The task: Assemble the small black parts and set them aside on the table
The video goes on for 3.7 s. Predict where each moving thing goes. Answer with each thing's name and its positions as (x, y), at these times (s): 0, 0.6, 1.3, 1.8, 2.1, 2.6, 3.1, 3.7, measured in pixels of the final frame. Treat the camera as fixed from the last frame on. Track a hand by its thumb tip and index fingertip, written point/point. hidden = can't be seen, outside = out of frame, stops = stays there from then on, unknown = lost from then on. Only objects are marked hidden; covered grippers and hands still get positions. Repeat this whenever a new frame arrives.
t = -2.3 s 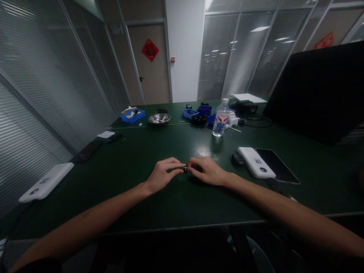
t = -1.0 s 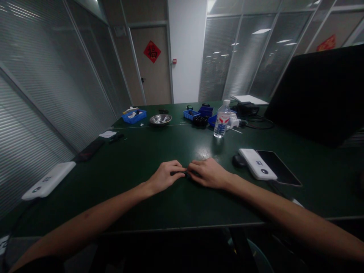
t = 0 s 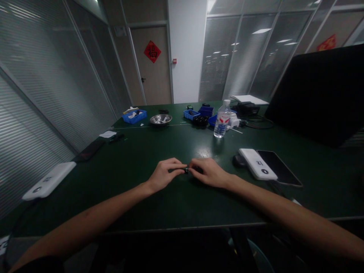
small black plastic part: (182, 171) (182, 170) (182, 170) (181, 173) (181, 173) (141, 155) (102, 153) (100, 152)
left hand: (183, 172)/(189, 167) (183, 171)/(189, 167) (185, 172)/(189, 167) (185, 177)/(190, 171) (184, 175)/(188, 172) (144, 158)/(147, 152) (105, 154)/(104, 152) (103, 154)/(103, 150)
right hand: (191, 172)/(189, 171) (191, 172)/(189, 171) (191, 171)/(190, 170) (191, 173)/(191, 172) (194, 173)/(195, 171) (195, 169)/(196, 167) stops

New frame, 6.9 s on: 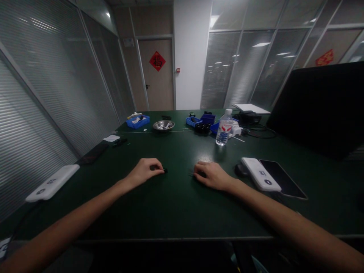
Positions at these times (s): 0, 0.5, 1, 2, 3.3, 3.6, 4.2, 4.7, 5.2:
small screwdriver: (200, 174) (199, 175) (198, 180) (197, 178) (195, 181) (196, 179) (200, 171) (200, 169) (203, 167)
small black plastic part: (162, 170) (177, 179) (183, 182) (182, 179) stops
left hand: (162, 172)/(163, 171) (179, 182)/(179, 183) (185, 186)/(185, 185) (182, 182)/(187, 178) (185, 184)/(189, 181) (185, 184)/(188, 179) (182, 180)/(186, 175) (172, 171)/(181, 165) (183, 183)/(188, 179)
right hand: (197, 176)/(197, 175) (196, 177)/(197, 176) (195, 182)/(195, 182) (193, 180)/(193, 181) (190, 183)/(190, 183) (191, 181)/(190, 180) (197, 174)/(198, 173) (197, 172)/(195, 167) (211, 161)/(202, 148)

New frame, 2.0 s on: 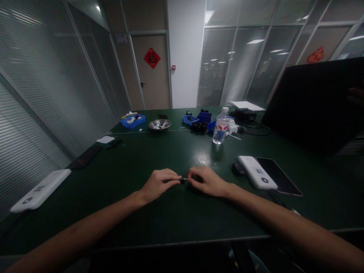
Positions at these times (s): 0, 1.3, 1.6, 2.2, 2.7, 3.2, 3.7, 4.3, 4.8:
small screwdriver: (194, 179) (193, 182) (193, 180) (198, 171) (197, 169) (200, 167) (197, 166) stops
small black plastic part: (179, 180) (178, 183) (177, 182) (180, 181) (180, 182) (178, 181) (137, 158) (103, 157) (104, 157)
left hand: (179, 184)/(184, 179) (183, 186)/(186, 183) (182, 186)/(185, 180) (179, 182)/(184, 176) (169, 173)/(178, 166) (181, 185)/(186, 180) (138, 161)/(141, 157) (105, 158)/(106, 155) (104, 157)/(107, 154)
right hand: (191, 182)/(190, 182) (188, 184)/(187, 184) (189, 183)/(188, 182) (194, 174)/(195, 174) (194, 172)/(192, 167) (208, 161)/(199, 148) (199, 169)/(192, 164) stops

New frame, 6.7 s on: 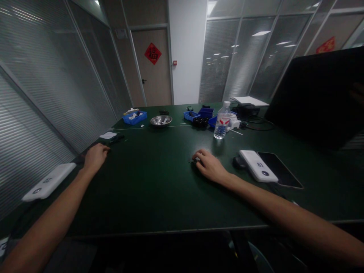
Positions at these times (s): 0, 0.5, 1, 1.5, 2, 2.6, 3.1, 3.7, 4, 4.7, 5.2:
small screwdriver: (197, 160) (198, 160) (198, 161) (198, 160) (197, 164) (194, 173) (194, 175) (194, 177) (194, 176) (193, 179) (194, 176)
small black plastic part: hidden hidden hidden hidden (108, 151) (175, 175) (177, 177) (177, 177) (178, 177) (180, 179) (181, 176)
left hand: (108, 151)/(110, 150) (108, 151)/(109, 150) (109, 152)/(111, 153) (111, 151)/(110, 152) (112, 151)/(112, 151) (180, 181)/(180, 178) (180, 181)/(182, 176) (180, 181)/(183, 177) (180, 180)/(184, 176) (180, 181)/(187, 176) (180, 178)/(186, 173)
right hand: (198, 162)/(193, 160) (198, 162)/(194, 160) (198, 163)/(194, 161) (197, 163)/(194, 161) (194, 167)/(193, 165) (191, 176)/(191, 175) (192, 178)/(192, 177) (191, 180)/(191, 179) stops

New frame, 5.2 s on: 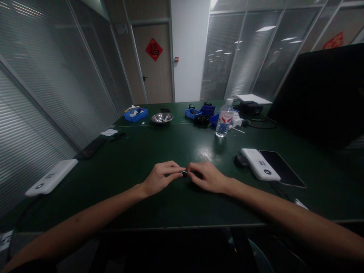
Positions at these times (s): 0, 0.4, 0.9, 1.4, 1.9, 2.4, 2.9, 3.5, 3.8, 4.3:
small screwdriver: (195, 174) (194, 174) (193, 174) (194, 173) (192, 176) (194, 173) (194, 171) (199, 164) stops
left hand: (181, 176)/(188, 171) (180, 174)/(187, 170) (179, 172)/(186, 167) (178, 170)/(185, 167) (179, 177)/(187, 171) (181, 175)/(187, 168) (182, 177)/(190, 169) (178, 172)/(183, 172) (180, 169)/(186, 169) (181, 168)/(183, 170)
right hand: (191, 176)/(190, 177) (192, 176)/(192, 176) (192, 175)/(190, 176) (191, 175)/(189, 176) (190, 179)/(189, 178) (189, 174)/(188, 175) (190, 173)/(190, 173) (197, 165)/(198, 165) stops

